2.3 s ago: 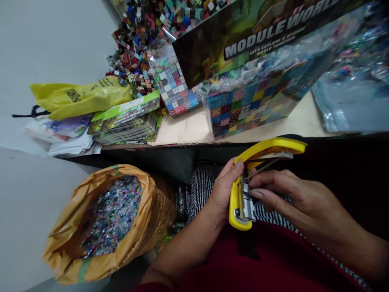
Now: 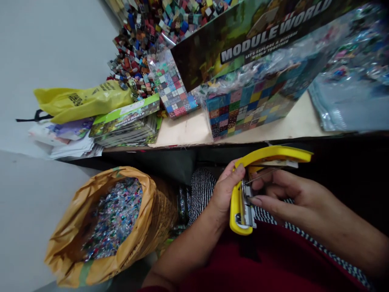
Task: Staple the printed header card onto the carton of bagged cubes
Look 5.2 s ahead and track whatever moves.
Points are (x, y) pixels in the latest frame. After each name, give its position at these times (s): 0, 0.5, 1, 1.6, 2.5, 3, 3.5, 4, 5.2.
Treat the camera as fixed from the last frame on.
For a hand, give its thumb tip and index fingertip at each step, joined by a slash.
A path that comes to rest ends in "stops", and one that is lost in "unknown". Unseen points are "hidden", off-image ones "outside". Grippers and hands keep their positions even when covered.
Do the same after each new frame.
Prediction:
yellow stapler: (250, 178) (250, 177) (251, 178) (249, 177) (245, 178) (245, 178) (243, 177) (242, 177) (240, 179)
left hand: (246, 166)/(248, 161) (245, 166)/(241, 159) (246, 168)/(244, 161) (244, 167)/(242, 159) (242, 166)/(245, 163) (242, 168)/(241, 161) (240, 167)/(241, 160) (239, 168)/(241, 161) (237, 165)/(245, 166)
right hand: (250, 196)/(250, 191) (248, 196)/(248, 191) (247, 192)/(245, 188) (240, 193)/(249, 188) (247, 192)/(242, 192) (248, 189)/(247, 194) (246, 191)/(241, 190) (247, 191)/(241, 190) unknown

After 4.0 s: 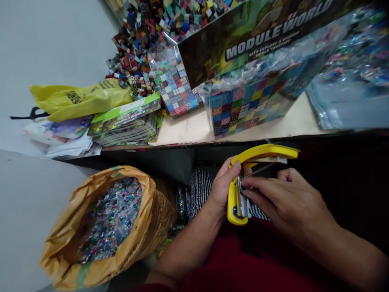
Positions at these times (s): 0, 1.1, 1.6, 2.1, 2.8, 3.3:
yellow stapler: (244, 174) (243, 175) (241, 178) (239, 180) (241, 179) (243, 182)
left hand: (242, 164)/(242, 158) (239, 162)/(247, 163) (240, 162)/(246, 164) (237, 160)/(244, 163) (238, 157)/(245, 160) (222, 151)/(237, 152)

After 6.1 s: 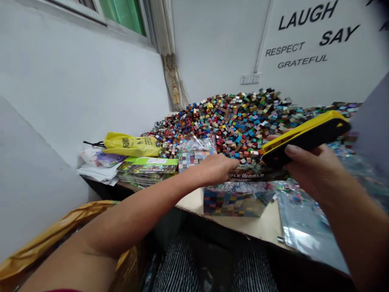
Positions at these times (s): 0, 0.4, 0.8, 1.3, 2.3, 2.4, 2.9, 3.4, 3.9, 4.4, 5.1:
yellow stapler: (306, 140) (297, 138) (266, 145) (258, 154) (259, 165) (260, 164) (277, 126) (294, 151) (269, 150) (255, 157) (240, 165)
left hand: (227, 174)/(231, 173) (225, 173)/(227, 173) (226, 173)/(229, 174) (228, 176)/(232, 179) (230, 176)/(231, 177) (230, 176)/(231, 177) (251, 157)/(248, 131) (260, 174)/(271, 167) (222, 172)/(223, 174) (224, 174)/(226, 176) (224, 172)/(226, 175)
right hand: (279, 147)/(280, 138) (274, 147)/(273, 137) (248, 161)/(248, 141) (244, 171)/(244, 144) (242, 182)/(244, 153) (243, 179)/(246, 151) (257, 136)/(272, 125) (290, 161)/(278, 136) (257, 165)/(263, 147) unknown

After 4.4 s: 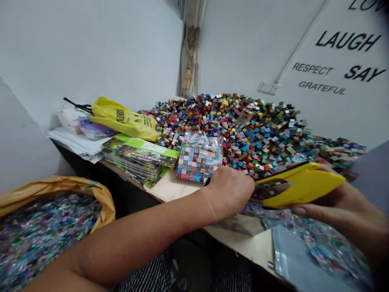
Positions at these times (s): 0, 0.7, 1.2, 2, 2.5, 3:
yellow stapler: (298, 184) (269, 185) (276, 181) (282, 190) (314, 218) (342, 242)
left hand: (242, 189)/(241, 191) (243, 187)/(241, 189) (269, 215)/(257, 175) (265, 203)/(255, 181) (245, 187)/(242, 187) (245, 189)/(243, 189)

